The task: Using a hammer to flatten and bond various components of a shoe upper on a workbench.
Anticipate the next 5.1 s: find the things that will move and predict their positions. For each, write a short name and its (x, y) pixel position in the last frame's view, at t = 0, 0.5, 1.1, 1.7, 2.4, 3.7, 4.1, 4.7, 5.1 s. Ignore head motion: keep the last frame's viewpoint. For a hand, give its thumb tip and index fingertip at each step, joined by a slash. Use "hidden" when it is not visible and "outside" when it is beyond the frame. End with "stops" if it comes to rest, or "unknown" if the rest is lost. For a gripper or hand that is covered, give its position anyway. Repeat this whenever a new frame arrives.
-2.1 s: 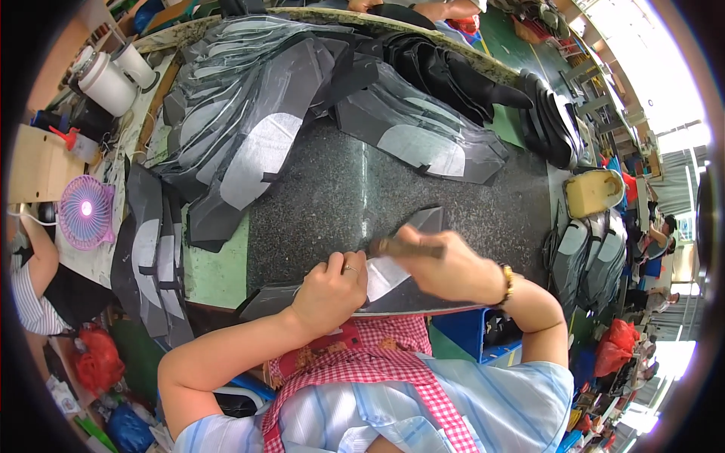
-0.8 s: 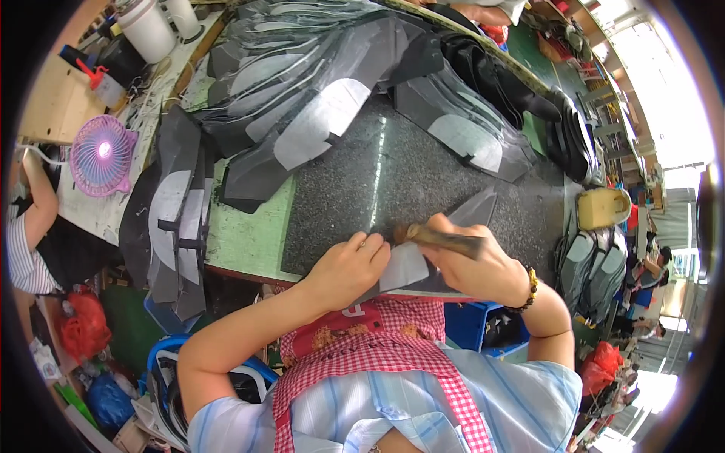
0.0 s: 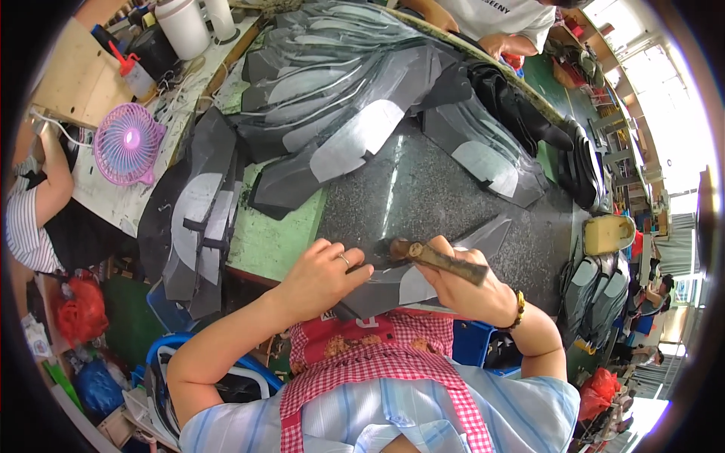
wooden-handled hammer: (439, 260) (420, 258) (518, 194) (419, 75) (483, 257) (491, 256) (467, 264) (497, 252) (510, 244)
gray shoe upper piece with white patch: (412, 283) (405, 288) (450, 253) (180, 219) stops
gray shoe upper piece with white patch: (357, 136) (357, 136) (357, 136) (352, 134) (392, 284) (389, 292) (384, 301) (429, 273) (434, 272)
left hand: (359, 278)/(367, 268) (355, 286)/(355, 272) (419, 283)/(436, 249) (336, 161)/(295, 133) (381, 287)/(364, 262) (412, 286)/(429, 263) (401, 291)/(415, 274) (442, 265)/(441, 243) (423, 273)/(427, 250)
right hand: (420, 275)/(401, 258) (403, 279)/(389, 261) (499, 185)/(489, 176) (381, 106)/(385, 57) (468, 270)/(456, 264) (477, 261)/(476, 251) (454, 278)/(457, 259) (486, 262)/(479, 246) (492, 248)/(496, 238)

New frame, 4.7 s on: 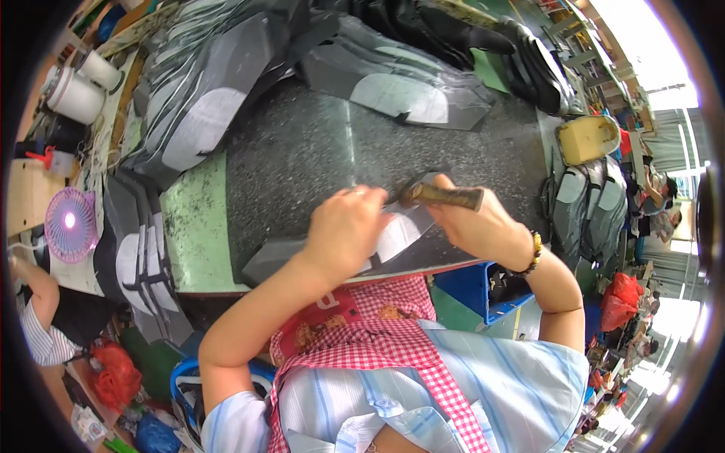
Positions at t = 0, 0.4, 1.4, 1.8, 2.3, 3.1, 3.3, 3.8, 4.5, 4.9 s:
wooden-handled hammer: (444, 197) (456, 184) (377, 213) (429, 219) (411, 223) (363, 255) (368, 238) (548, 111) (431, 56) (292, 48)
gray shoe upper piece with white patch: (368, 240) (372, 238) (350, 259) (395, 247) (390, 253) (406, 232) (410, 228) (416, 240) (115, 245) (119, 251)
gray shoe upper piece with black reverse side: (204, 127) (204, 127) (204, 127) (204, 127) (204, 127) (204, 127) (204, 127) (204, 127) (204, 127) (230, 117)
left hand: (381, 227)/(375, 203) (360, 242)/(358, 216) (316, 255)/(313, 252) (366, 247)/(366, 238) (327, 269)/(342, 246) (326, 269)/(318, 256) (323, 267)/(312, 257) (378, 231)/(378, 178) (153, 242)/(122, 231) (235, 130)/(198, 132)
right hand: (433, 212)/(419, 196) (434, 195)/(435, 182) (373, 228)/(354, 209) (423, 236)/(408, 220) (403, 246)/(383, 223) (360, 257)/(350, 240) (363, 250)/(341, 235) (530, 90)/(522, 97) (390, 54)/(392, 37) (208, 105)/(204, 47)

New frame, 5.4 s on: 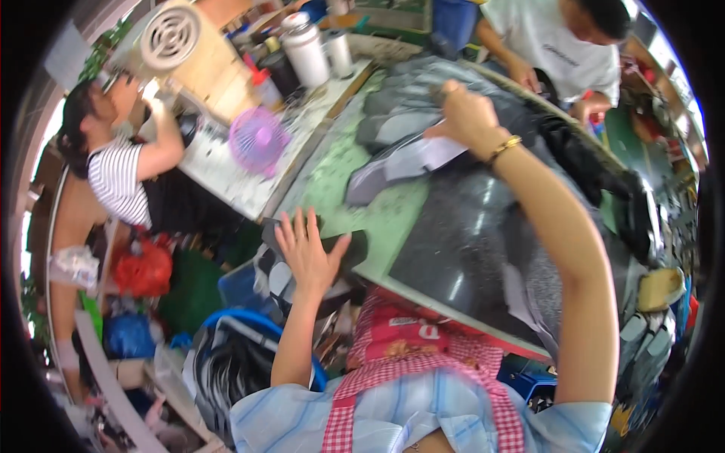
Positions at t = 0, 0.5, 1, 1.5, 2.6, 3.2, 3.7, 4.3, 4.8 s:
wooden-handled hammer: (455, 100) (458, 110) (503, 205) (499, 212) (499, 212) (499, 212) (499, 212) (521, 252) (623, 331)
stack of gray shoe upper pieces: (312, 266) (315, 270) (323, 271) (327, 276) (299, 188) (320, 168) (328, 169) stops
gray shoe upper piece with white patch: (523, 297) (523, 297) (523, 297) (523, 297) (523, 297) (523, 297) (523, 297) (523, 297) (516, 316)
gray shoe upper piece with black reverse side: (421, 159) (418, 156) (425, 150) (425, 150) (425, 150) (425, 166) (493, 183) (492, 164) (503, 202)
left hand: (339, 231)/(318, 213) (327, 240)/(321, 228) (287, 266)/(277, 257) (289, 281)/(281, 267) (251, 192)/(255, 162) (359, 199)/(344, 151) (440, 204)/(455, 191) (466, 172)/(468, 147) (535, 346)/(548, 331)
right hand: (429, 137)/(453, 96) (437, 133)/(458, 105) (489, 219)/(483, 199) (371, 344)/(381, 300) (319, 219)/(318, 163) (447, 173)/(450, 155) (512, 183)/(511, 154) (547, 256)/(547, 250) (613, 331)/(608, 321)

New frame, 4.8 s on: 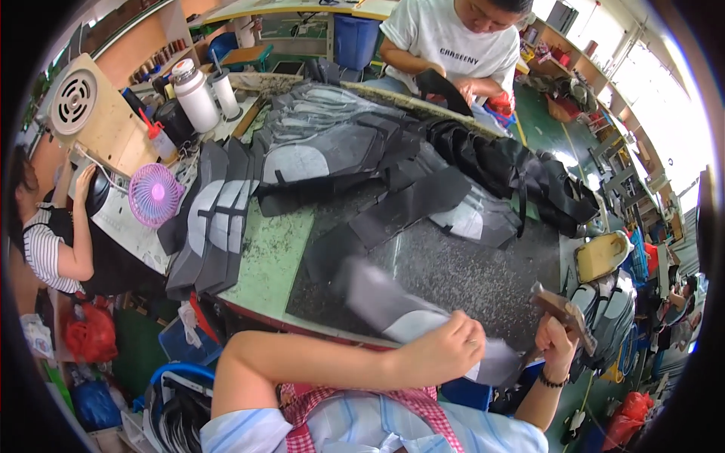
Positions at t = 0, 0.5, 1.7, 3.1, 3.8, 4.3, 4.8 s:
wooden-handled hammer: (561, 317) (436, 326) (432, 280) (428, 292) (478, 260) (445, 280) (424, 282)
gray shoe upper piece with white patch: (425, 328) (351, 320) (364, 324) (365, 331) (411, 306) (411, 312) (394, 321)
left hand: (461, 352)/(471, 334) (369, 342)/(371, 306) (381, 309)/(383, 289) (367, 315)/(368, 311) (398, 308)/(399, 291) (392, 311)/(396, 295) (369, 321)/(374, 308)
right hand: (551, 318)/(542, 309) (422, 340)/(426, 324) (419, 294)/(422, 283) (415, 305)/(410, 293) (455, 282)/(452, 266) (437, 297)/(423, 281) (422, 302)/(411, 282)

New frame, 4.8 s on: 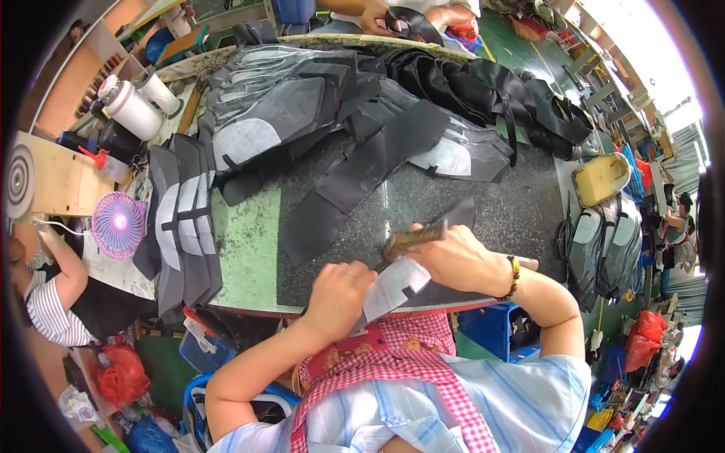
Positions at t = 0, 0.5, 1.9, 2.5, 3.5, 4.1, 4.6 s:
wooden-handled hammer: (417, 239) (396, 258) (387, 260) (361, 270) (514, 221) (430, 224) (416, 238)
gray shoe upper piece with white patch: (393, 285) (388, 292) (419, 260) (428, 249) (173, 222) stops
gray shoe upper piece with black reverse side: (362, 172) (362, 172) (362, 172) (362, 172) (363, 147) (358, 286) (358, 286)
left hand: (367, 291)/(369, 275) (341, 300)/(344, 289) (340, 291)/(335, 284) (341, 289)/(330, 288) (359, 187)/(328, 155) (339, 245)/(355, 265) (382, 290)/(377, 303)
right hand: (419, 260)/(403, 240) (404, 280)/(379, 268) (385, 283)/(379, 273) (368, 282)/(355, 272) (506, 211)/(504, 222) (396, 271)/(390, 222) (387, 255)/(393, 241)

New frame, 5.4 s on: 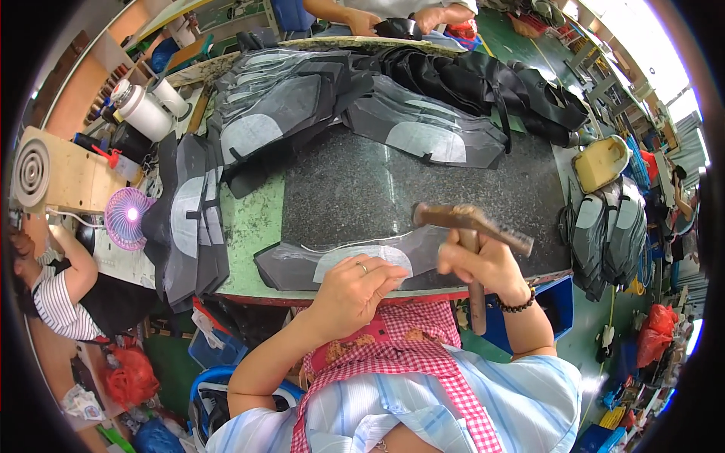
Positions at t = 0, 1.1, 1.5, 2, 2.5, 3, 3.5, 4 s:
wooden-handled hammer: (469, 233) (438, 240) (459, 239) (477, 274) (467, 245) (452, 240) (439, 251) (423, 256)
gray shoe upper piece with black reverse side: (357, 263) (357, 263) (357, 263) (369, 271) (386, 279) (386, 274) (382, 280) (379, 287)
left hand: (394, 281)/(401, 273) (399, 282)/(400, 266) (417, 322)/(419, 290) (413, 266)/(401, 229) (412, 246)/(414, 240) (399, 266)/(405, 244) (388, 275)/(397, 258) (372, 286)/(380, 272)
right hand: (443, 254)/(435, 222) (399, 268)/(414, 238) (423, 255)/(428, 233) (468, 292)/(467, 278) (457, 259)/(455, 247) (445, 251)/(447, 240) (443, 265)/(437, 243) (418, 269)/(408, 257)

